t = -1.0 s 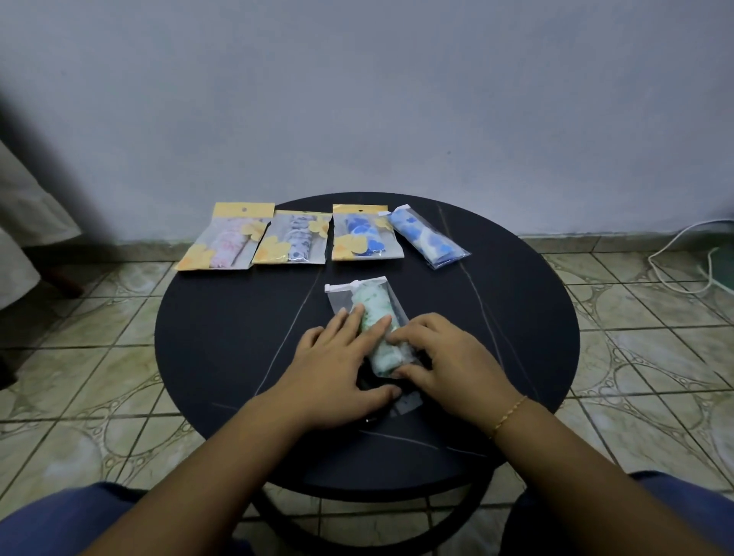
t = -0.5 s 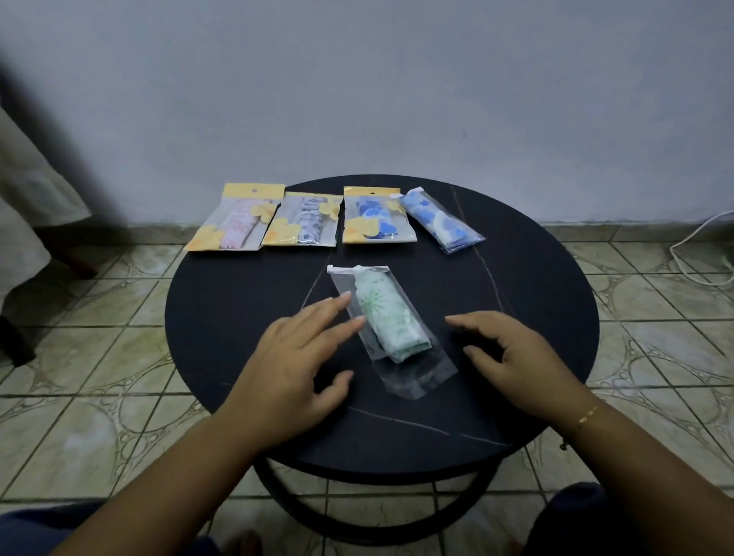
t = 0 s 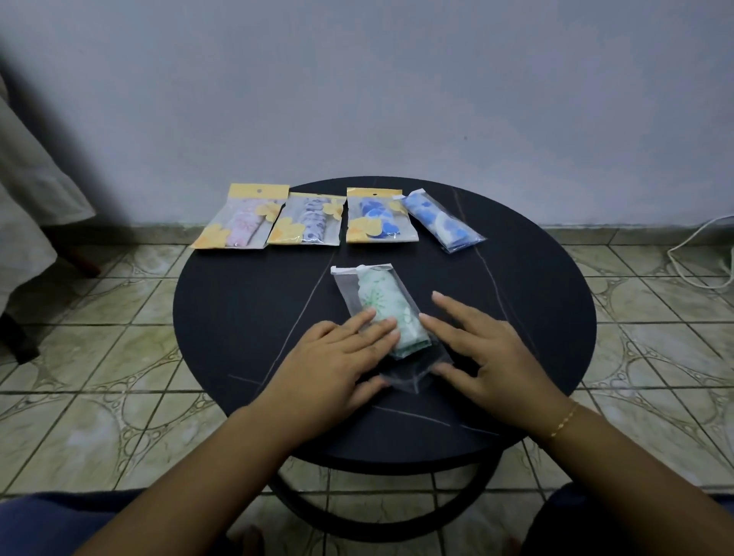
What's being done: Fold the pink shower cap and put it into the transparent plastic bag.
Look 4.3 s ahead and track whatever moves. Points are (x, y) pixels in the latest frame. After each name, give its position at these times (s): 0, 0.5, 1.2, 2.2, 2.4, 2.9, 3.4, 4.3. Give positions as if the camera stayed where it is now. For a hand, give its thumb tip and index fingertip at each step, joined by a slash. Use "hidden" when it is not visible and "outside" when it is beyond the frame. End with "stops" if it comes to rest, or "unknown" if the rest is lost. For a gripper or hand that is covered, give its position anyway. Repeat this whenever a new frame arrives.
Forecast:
clear bag with green shower cap: (388, 316) (383, 312) (382, 309) (383, 307) (382, 306) (386, 300) (360, 300) (451, 288)
left hand: (387, 375)/(393, 329) (386, 385)/(387, 349) (392, 348)/(377, 321) (347, 353)/(382, 326) (352, 354)/(388, 328) (378, 381)/(376, 314) (352, 373)/(349, 318) (422, 327)/(439, 297)
right hand: (431, 366)/(419, 308) (424, 364)/(405, 328) (403, 346)/(412, 319) (416, 335)/(402, 309) (428, 339)/(410, 319) (412, 368)/(397, 314) (417, 356)/(428, 311) (467, 323)/(444, 287)

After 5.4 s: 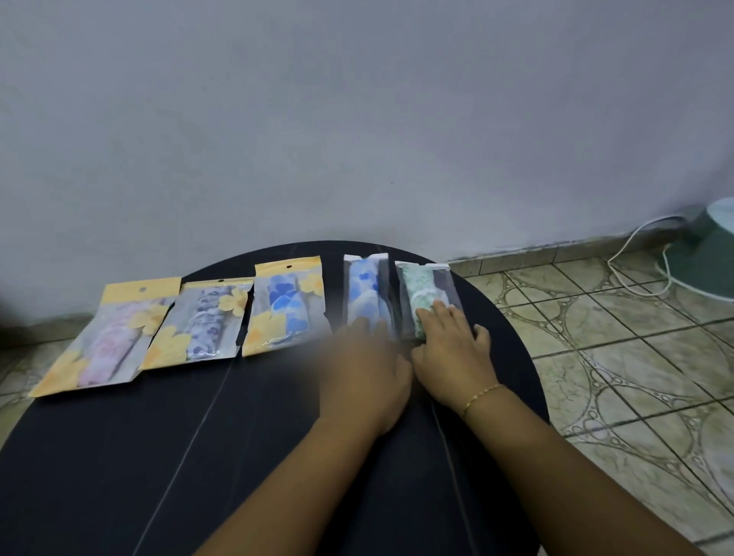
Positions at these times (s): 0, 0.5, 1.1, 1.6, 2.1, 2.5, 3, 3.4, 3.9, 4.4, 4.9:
clear bag with green shower cap: (430, 300) (419, 295) (419, 295) (419, 295) (419, 295) (419, 295) (419, 295) (419, 295) (419, 295) (419, 295) (405, 287)
clear bag with blue shower cap: (368, 295) (363, 293) (366, 297) (366, 297) (366, 297) (366, 297) (366, 297) (360, 295) (353, 293) (335, 296) (334, 299)
yellow packet with gray patterned shower cap: (203, 322) (203, 322) (203, 322) (203, 315) (202, 307) (201, 312) (215, 307) stops
yellow packet with pink shower cap: (112, 336) (112, 336) (112, 336) (108, 334) (136, 320) (128, 320) (140, 314) stops
left hand: (398, 350)/(381, 311) (386, 352)/(376, 307) (182, 389)/(165, 353) (121, 372)/(119, 344) (143, 361)/(137, 322) (179, 355)/(179, 317) (202, 351)/(198, 315) (211, 342)/(201, 303) (236, 338)/(214, 299) (286, 349)/(286, 309) (287, 350)/(284, 307)
right hand: (419, 342)/(417, 300) (404, 331)/(398, 283) (231, 391)/(215, 353) (183, 349)/(184, 328) (189, 343)/(189, 325) (263, 338)/(264, 323) (259, 329)/(260, 307) (320, 313)/(337, 288) (342, 313)/(347, 303) (334, 309)/(341, 301) (395, 312)/(400, 294)

